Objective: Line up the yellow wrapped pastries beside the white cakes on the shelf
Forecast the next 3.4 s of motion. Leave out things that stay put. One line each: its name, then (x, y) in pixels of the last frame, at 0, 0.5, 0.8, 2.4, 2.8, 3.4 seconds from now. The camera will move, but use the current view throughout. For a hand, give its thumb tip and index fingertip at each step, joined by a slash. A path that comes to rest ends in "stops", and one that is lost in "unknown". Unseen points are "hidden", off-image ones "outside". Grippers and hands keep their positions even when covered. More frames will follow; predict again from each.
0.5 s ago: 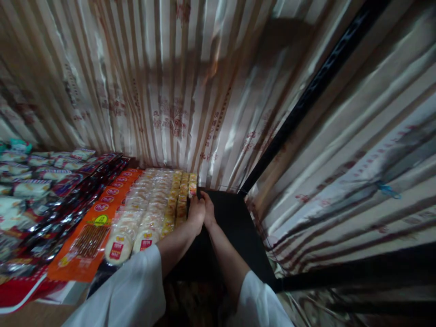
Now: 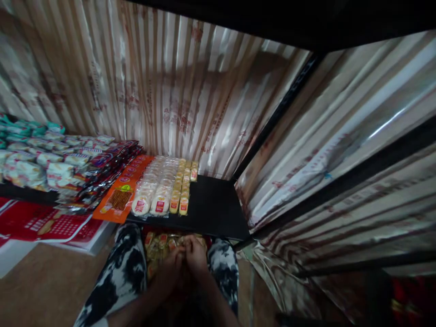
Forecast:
red basket of pastries: (174, 254) (174, 255) (174, 257) (182, 262) (180, 259) (180, 227)
left hand: (177, 255)/(186, 252) (159, 308)/(161, 300) (157, 312)/(161, 300) (176, 294)/(179, 286) (176, 259)/(181, 259) unknown
right hand: (189, 241)/(183, 242) (177, 300)/(177, 295) (179, 301)/(178, 294) (180, 280)/(178, 282) (198, 243)/(196, 237) (197, 246)/(195, 242)

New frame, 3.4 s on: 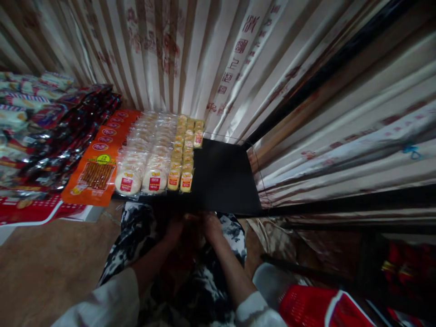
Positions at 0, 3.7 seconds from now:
right hand: (202, 220)/(199, 215) (218, 183)/(215, 175)

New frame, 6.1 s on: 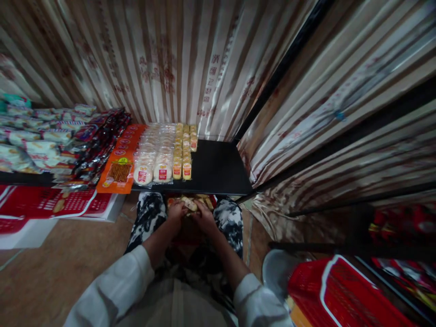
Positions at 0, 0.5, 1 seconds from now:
yellow wrapped pastry: (189, 204) (198, 211) (208, 206)
right hand: (194, 213)/(191, 201) (204, 217)/(202, 207) (219, 201)/(213, 204)

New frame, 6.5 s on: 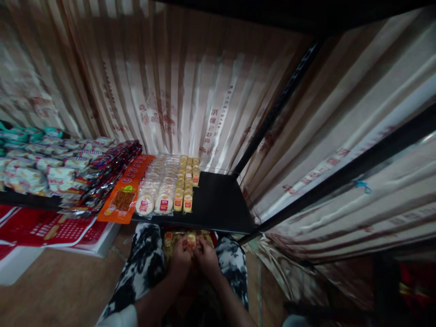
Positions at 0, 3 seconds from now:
yellow wrapped pastry: (191, 241) (194, 182)
left hand: (189, 246)/(191, 237) (201, 236)/(201, 224)
right hand: (195, 246)/(193, 238) (201, 222)/(197, 216)

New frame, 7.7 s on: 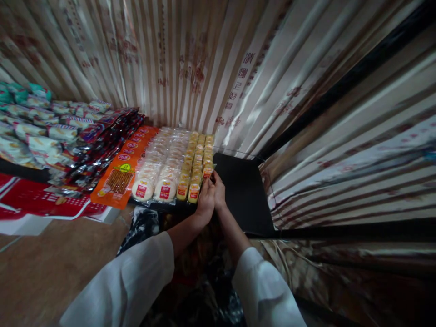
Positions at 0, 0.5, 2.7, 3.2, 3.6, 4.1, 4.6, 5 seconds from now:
yellow wrapped pastry: hidden hidden hidden (193, 238) (197, 244) (202, 239) (207, 234) (217, 211)
right hand: (208, 179)/(210, 170) (208, 180)/(211, 170) (198, 238)/(193, 225) (193, 243)/(193, 236) (202, 244)/(201, 243) (209, 239)/(209, 237) (213, 233)/(207, 229) (220, 214)/(221, 206)

